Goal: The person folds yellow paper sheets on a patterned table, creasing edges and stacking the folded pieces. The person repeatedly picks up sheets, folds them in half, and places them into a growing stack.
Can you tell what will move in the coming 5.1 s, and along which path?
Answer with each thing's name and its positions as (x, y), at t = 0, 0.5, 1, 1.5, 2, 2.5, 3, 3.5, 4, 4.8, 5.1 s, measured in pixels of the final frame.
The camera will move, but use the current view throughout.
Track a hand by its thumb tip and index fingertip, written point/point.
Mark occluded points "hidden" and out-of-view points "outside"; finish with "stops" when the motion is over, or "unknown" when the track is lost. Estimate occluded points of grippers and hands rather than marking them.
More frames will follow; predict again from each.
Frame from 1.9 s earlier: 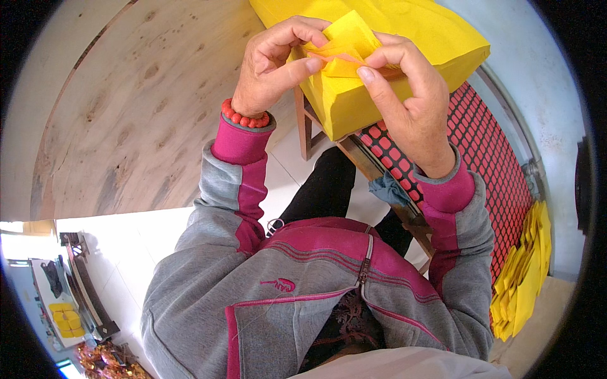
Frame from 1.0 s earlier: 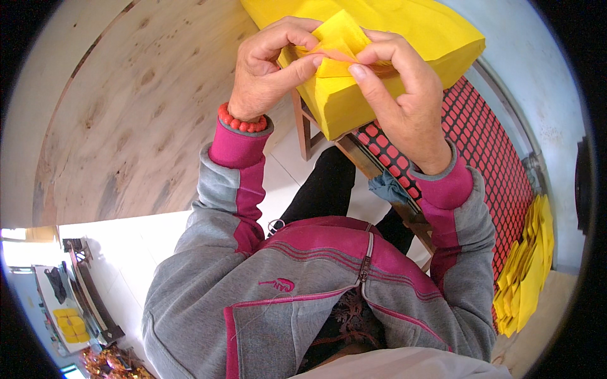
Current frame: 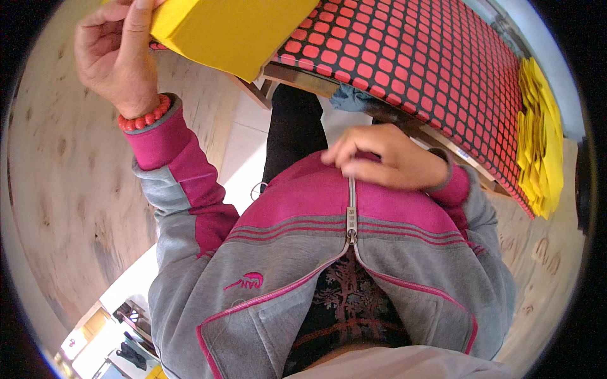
bunch of yellow paper sheets: (175, 8) (181, 4) outside outside outside outside outside outside outside stops
left hand: (130, 9)/(119, 17) (130, 22)/(137, 7) (160, 16)/(172, 3) (157, 25)/(182, 10) (149, 35)/(173, 13) (159, 29)/(173, 11) (164, 22)/(173, 7) (161, 5)/(162, 1) (166, 6)/(161, 1) (170, 4)/(164, 2) (172, 7)/(162, 4)
right hand: (348, 171)/(345, 166) (361, 82)/(362, 69) (351, 120)/(353, 111) (223, 3)/outside outside outside outside outside outside outside outside

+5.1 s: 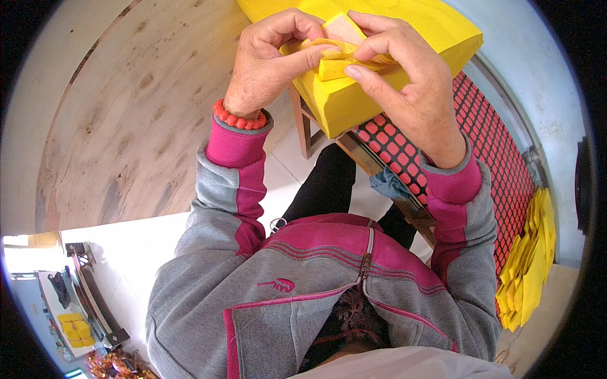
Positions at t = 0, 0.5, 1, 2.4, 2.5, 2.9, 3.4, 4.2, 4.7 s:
bunch of yellow paper sheets: (346, 13) (348, 14) (351, 13) (347, 16) (345, 17) (343, 26) (352, 16) (341, 19) (351, 17)
left hand: (319, 50)/(314, 42) (328, 54)/(315, 46) (323, 47)/(316, 40) (320, 56)/(316, 46) (315, 49)/(311, 38) (294, 38)/(303, 36) (297, 63)/(317, 53) (312, 52)/(313, 48) (296, 53)/(315, 52)
right hand: (356, 68)/(364, 55) (355, 73)/(369, 55) (359, 69)/(362, 58) (358, 55)/(366, 42) (365, 61)/(374, 46) (361, 78)/(359, 61) (360, 68)/(359, 58) (359, 70)/(365, 53) (357, 68)/(360, 60)

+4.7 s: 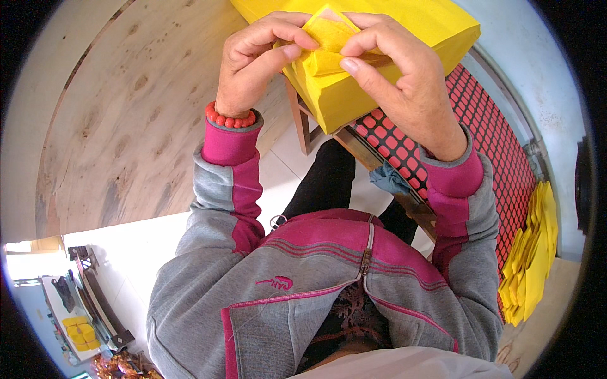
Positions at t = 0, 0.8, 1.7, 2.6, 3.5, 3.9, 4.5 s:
bunch of yellow paper sheets: (343, 9) (295, 55) (364, 24) (348, 7) (334, 7) (348, 6) (347, 5)
left hand: (289, 48)/(308, 47) (263, 31)/(281, 20) (296, 50)/(326, 53) (294, 57)/(324, 50) (307, 43)/(312, 42) (303, 39)/(304, 35) (301, 49)/(306, 44)
right hand: (350, 62)/(354, 53) (367, 202)/(365, 193) (370, 219)/(370, 210) (361, 65)/(356, 52) (358, 66)/(362, 45) (358, 61)/(360, 50) (356, 57)/(358, 47)

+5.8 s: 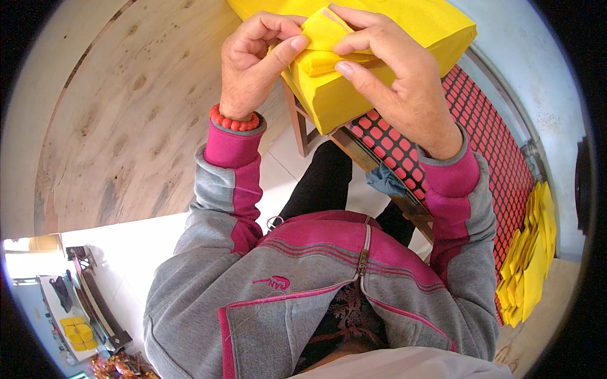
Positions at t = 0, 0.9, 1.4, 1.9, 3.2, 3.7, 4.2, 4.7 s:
bunch of yellow paper sheets: (330, 13) (341, 11) (340, 10) (294, 49) (361, 18) (335, 9) (340, 12) (329, 15)
left hand: (298, 42)/(298, 35) (298, 57)/(304, 48) (300, 46)/(302, 43) (265, 22)/(262, 15) (292, 50)/(318, 51) (292, 56)/(321, 52) (293, 63)/(310, 50) (304, 43)/(302, 35)
right hand: (346, 62)/(351, 46) (345, 64)/(349, 53) (349, 60)/(351, 46) (370, 161)/(371, 150) (364, 218)/(365, 209) (354, 67)/(350, 52) (354, 63)/(355, 53) (351, 68)/(357, 54)

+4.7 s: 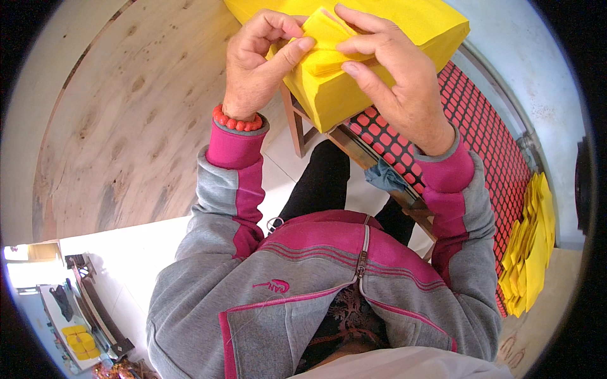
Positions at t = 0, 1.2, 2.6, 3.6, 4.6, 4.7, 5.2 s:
bunch of yellow paper sheets: (328, 14) (336, 14) (333, 17) (338, 18) (393, 1) (399, 4) (361, 3)
left hand: (304, 42)/(301, 34) (293, 47)/(301, 40) (298, 52)/(301, 42) (295, 54)/(302, 47) (308, 49)/(322, 38) (308, 44)/(324, 33) (302, 31)/(304, 23)
right hand: (350, 65)/(356, 51) (346, 63)/(352, 52) (349, 66)/(356, 53) (348, 61)/(352, 48) (361, 38)/(360, 21) (358, 42)/(360, 25) (348, 68)/(346, 52)

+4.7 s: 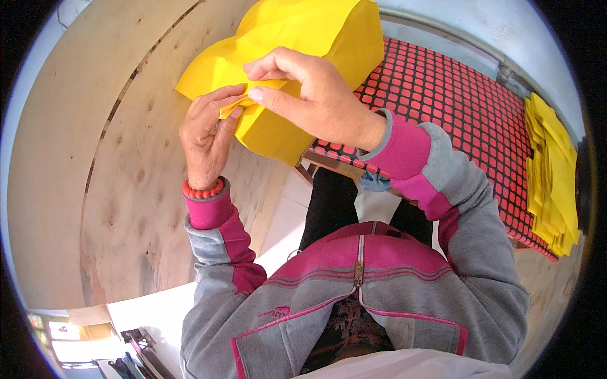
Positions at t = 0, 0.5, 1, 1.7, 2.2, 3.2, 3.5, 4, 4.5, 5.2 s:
bunch of yellow paper sheets: (280, 36) (251, 57) (251, 63) (253, 62) (253, 64) (249, 64) (239, 71) (254, 68) (266, 58) (280, 27)
left hand: (235, 109)/(242, 95) (228, 100)/(227, 93) (221, 114)/(229, 106) (225, 105)/(218, 102) (221, 118)/(226, 109) (236, 112)/(225, 100) (244, 113)/(235, 89) (239, 113)/(242, 94) (238, 97)/(244, 81) (208, 65)/(218, 46)
right hand: (257, 94)/(257, 77) (265, 115)/(256, 105) (261, 109)/(263, 102) (263, 107)/(258, 101) (264, 110)/(264, 101) (262, 96)/(259, 88) (265, 78)/(258, 75) outside/(290, 9) outside (346, 1)/(320, 18)

